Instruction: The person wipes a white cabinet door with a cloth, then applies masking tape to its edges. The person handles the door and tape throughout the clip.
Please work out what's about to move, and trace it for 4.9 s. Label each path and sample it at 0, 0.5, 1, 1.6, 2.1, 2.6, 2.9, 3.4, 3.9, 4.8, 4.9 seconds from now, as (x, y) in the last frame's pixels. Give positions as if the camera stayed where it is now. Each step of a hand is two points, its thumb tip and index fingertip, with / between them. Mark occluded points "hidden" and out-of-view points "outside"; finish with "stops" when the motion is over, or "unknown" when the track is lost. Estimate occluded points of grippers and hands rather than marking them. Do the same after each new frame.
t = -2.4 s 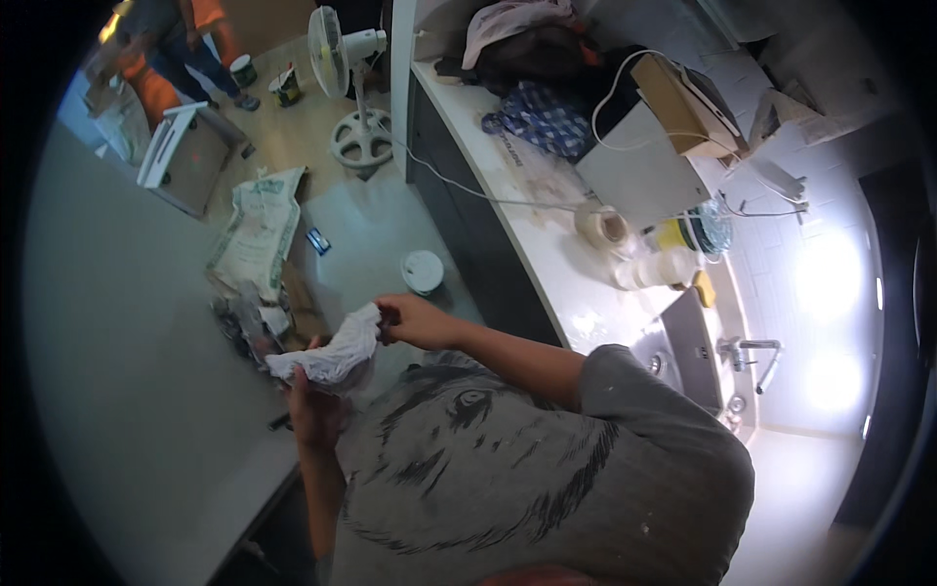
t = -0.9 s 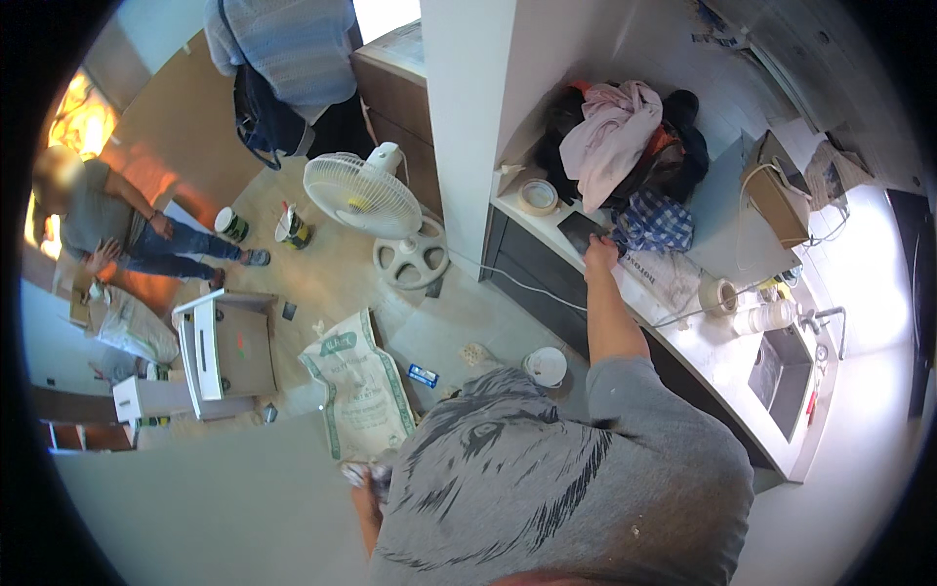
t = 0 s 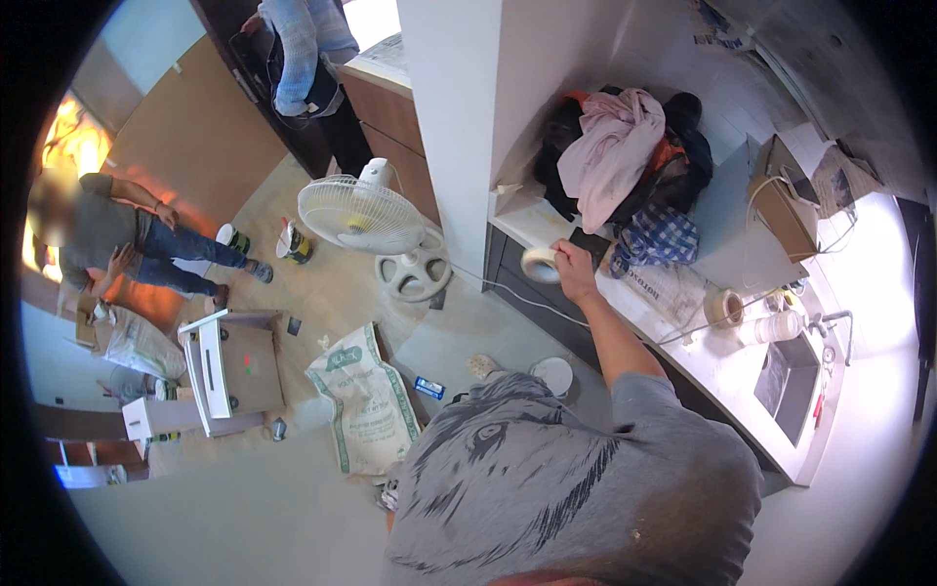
white cloth rag: (388, 495) (385, 480) (391, 488) (359, 422) (315, 484) (244, 444) (194, 424) (153, 349) (117, 327) (121, 343) (118, 344)
roll of masking tape: (542, 265) (568, 308) (530, 287) (421, 404) (411, 364) (354, 292) (299, 231) (275, 209) (226, 193) (153, 205) (152, 214)
left hand: (407, 483)/(400, 484) (398, 480)/(394, 479) (390, 482)/(386, 481) (345, 425)/(343, 413) (285, 530)/(283, 489) (237, 483)/(222, 444) (180, 436)/(173, 405) (155, 329)/(150, 330) (110, 325)/(112, 320) (124, 334)/(118, 343) (122, 334)/(115, 343)
right hand: (554, 254)/(550, 249) (560, 282)/(586, 253) (509, 263)/(508, 250) (381, 417)/(384, 407) (372, 363)/(380, 369) (338, 284)/(324, 286) (283, 219)/(273, 225) (255, 199)/(252, 199) (206, 190)/(206, 190) (141, 206)/(140, 209) (140, 215)/(139, 218)

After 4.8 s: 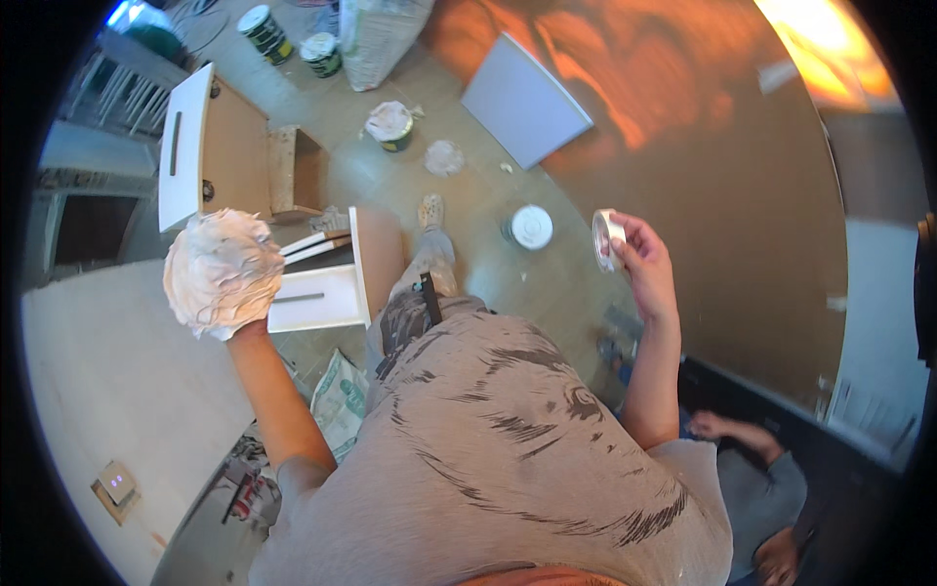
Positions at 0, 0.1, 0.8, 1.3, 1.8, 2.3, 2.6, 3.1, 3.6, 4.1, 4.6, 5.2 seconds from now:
white cloth rag: (224, 271) (225, 226) (187, 138) (151, 124) (143, 166) (139, 201) (148, 140) (128, 102) (200, 8) outside (111, 70) (109, 57)
roll of masking tape: (608, 240) (591, 203) (494, 9) outside outside (196, 12) (164, 20) (123, 87) (99, 179) (119, 219) (149, 193) (137, 137)
left hand: (254, 239)/(229, 216) (262, 198)/(236, 176) (143, 151)/(159, 128) (123, 145)/(128, 133) unknown
right hand: (613, 240)/(611, 217) (597, 203)/(594, 182) (498, 8)/(486, 4) outside outside (192, 14)/(188, 23) (149, 35)/(159, 31) (113, 100)/(119, 98) (94, 183)/(99, 192) (119, 223)/(129, 224) (156, 171)/(162, 174) (143, 113)/(148, 116)

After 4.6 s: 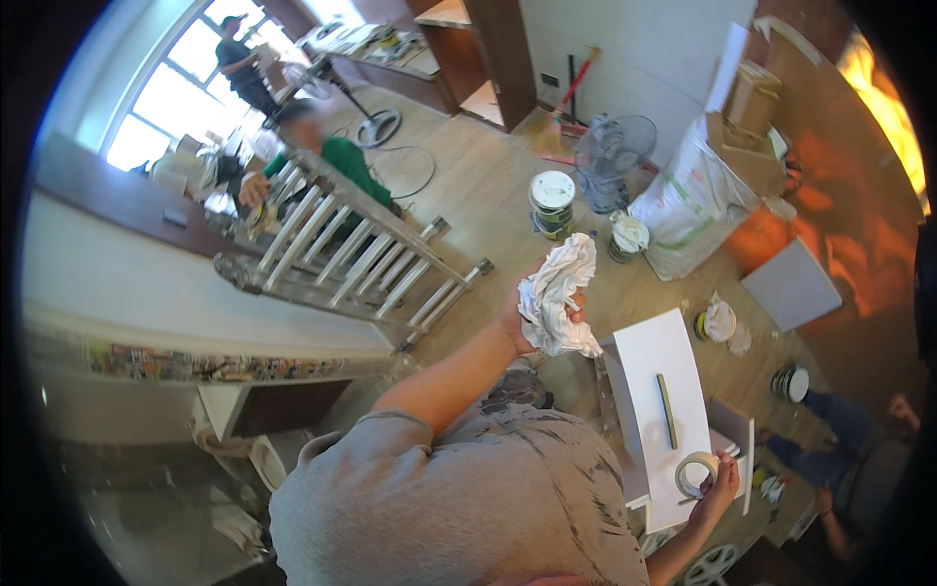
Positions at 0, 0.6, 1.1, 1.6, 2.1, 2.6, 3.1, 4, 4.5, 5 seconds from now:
white cloth rag: (558, 296) (491, 246) (470, 246) (531, 291) (547, 295) (603, 279) (615, 294) (635, 307) stops
roll of masking tape: (698, 475) (687, 425) (696, 400) (706, 500) (712, 509) (687, 519) (682, 538) hidden hidden hidden
left hand: (546, 252)/(574, 268) (478, 207)/(499, 217) (455, 216)/(482, 224) (503, 253)/(536, 246) (538, 262)/(561, 253) (603, 251)/(617, 260) (642, 269)/(630, 288) (659, 320)/(642, 317) (654, 323)/(638, 318) (652, 323)/(633, 318)
right hand: (727, 457)/(718, 455) (715, 402)/(707, 401) (714, 399)/(719, 383) (735, 502)/(739, 483) (727, 514)/(739, 496) (707, 517)/(715, 504) (692, 511)/(687, 510) (687, 488)/(674, 483) stops

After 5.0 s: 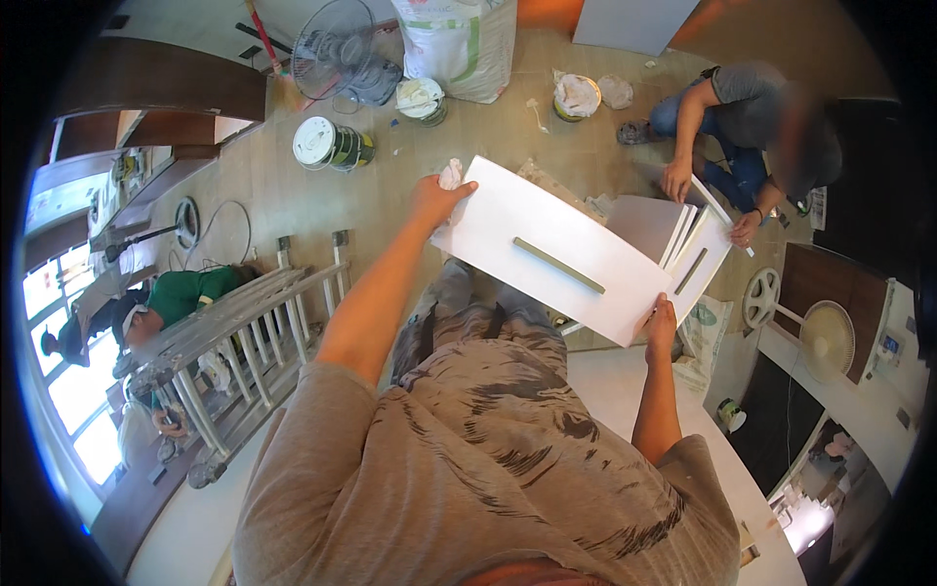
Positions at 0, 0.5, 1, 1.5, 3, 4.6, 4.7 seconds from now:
white cloth rag: (449, 179) (404, 209) (369, 255) (448, 240) (635, 313) (458, 326) (461, 322)
roll of masking tape: hidden (683, 300) (585, 245) (574, 262) (600, 242) (368, 269) (375, 266)
left hand: (474, 186)/(456, 193) (379, 185)/(406, 172) (358, 183)/(394, 193) (417, 204)/(457, 202) (562, 259)/(573, 246) (388, 278)/(381, 272) (394, 275)/(387, 268)
right hand: (664, 295)/(651, 306) (676, 293)/(679, 287) (572, 273)/(562, 251) (464, 270)/(465, 222) (640, 320)/(630, 302) (451, 316)/(452, 303) (454, 313)/(454, 301)

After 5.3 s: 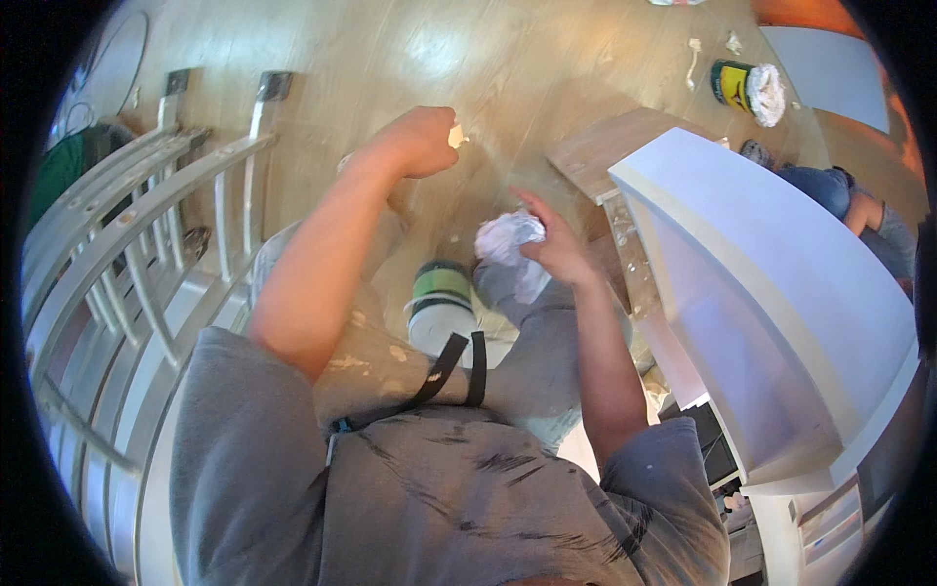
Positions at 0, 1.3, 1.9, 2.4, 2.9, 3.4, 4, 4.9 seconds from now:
white cloth rag: (511, 245) (631, 427) (536, 292) (579, 366) stops
roll of masking tape: (454, 136) (664, 439) (571, 310) hidden hidden hidden hidden (577, 318)
white drawer with bar handle: (769, 300) (769, 300) (769, 300) (769, 300) (788, 323) (788, 314) (791, 347) (832, 234)
left hand: (447, 151)/(442, 130) (591, 400)/(631, 404) (363, 182)/(344, 168) (825, 481)/(845, 366) (853, 455)/(889, 377) (847, 462)/(888, 379) (862, 491)/(906, 392) unknown
right hand: (526, 251)/(510, 201) (653, 395)/(676, 374) (560, 292)/(567, 293) (748, 447)/(780, 407) (775, 496)/(801, 469) (753, 470)/(796, 440) (722, 546)/(762, 518) (791, 577)/(831, 525)

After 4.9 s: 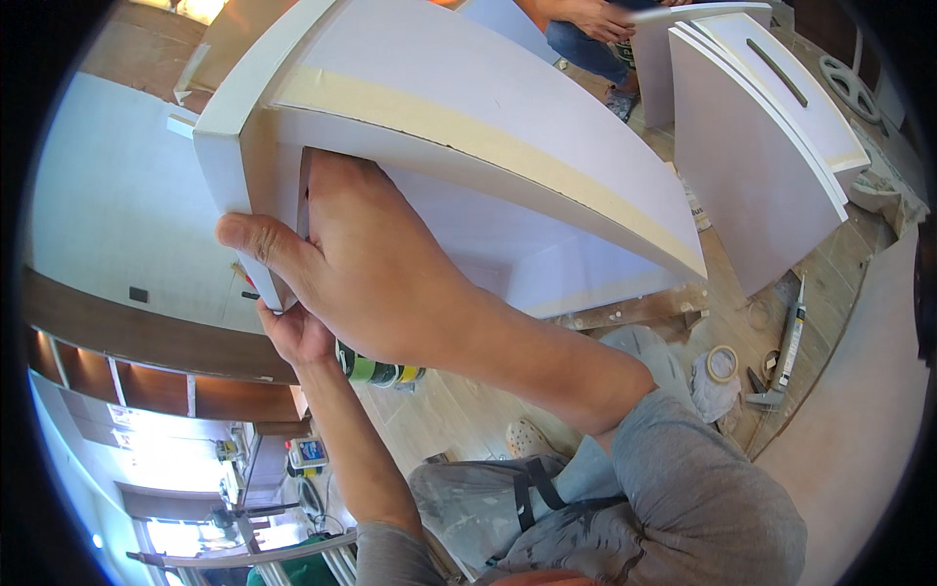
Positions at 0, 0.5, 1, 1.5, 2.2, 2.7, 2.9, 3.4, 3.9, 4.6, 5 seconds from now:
white drawer with bar handle: (439, 183) (464, 178) (509, 179) (486, 168) (472, 180) (476, 184) (472, 181) (466, 174) (470, 174) (512, 202) (550, 199)
left hand: (261, 292)/(278, 260) (262, 283)/(279, 247) (282, 277)/(237, 271) (291, 193)/(281, 188) (310, 186)/(291, 177) (317, 195)/(297, 179) (317, 187)/(292, 165) (313, 158)/(300, 157) (316, 140)/(297, 150) (365, 116)/(322, 103) (415, 107)/(372, 75)
right hand: (224, 230)/(275, 199) (243, 208)/(294, 166) (291, 175)/(331, 137) (462, 333)/(423, 312) outside outside outside (540, 27)/outside (635, 95)/(565, 40) (791, 261)/(788, 228) (715, 395)/(737, 367)

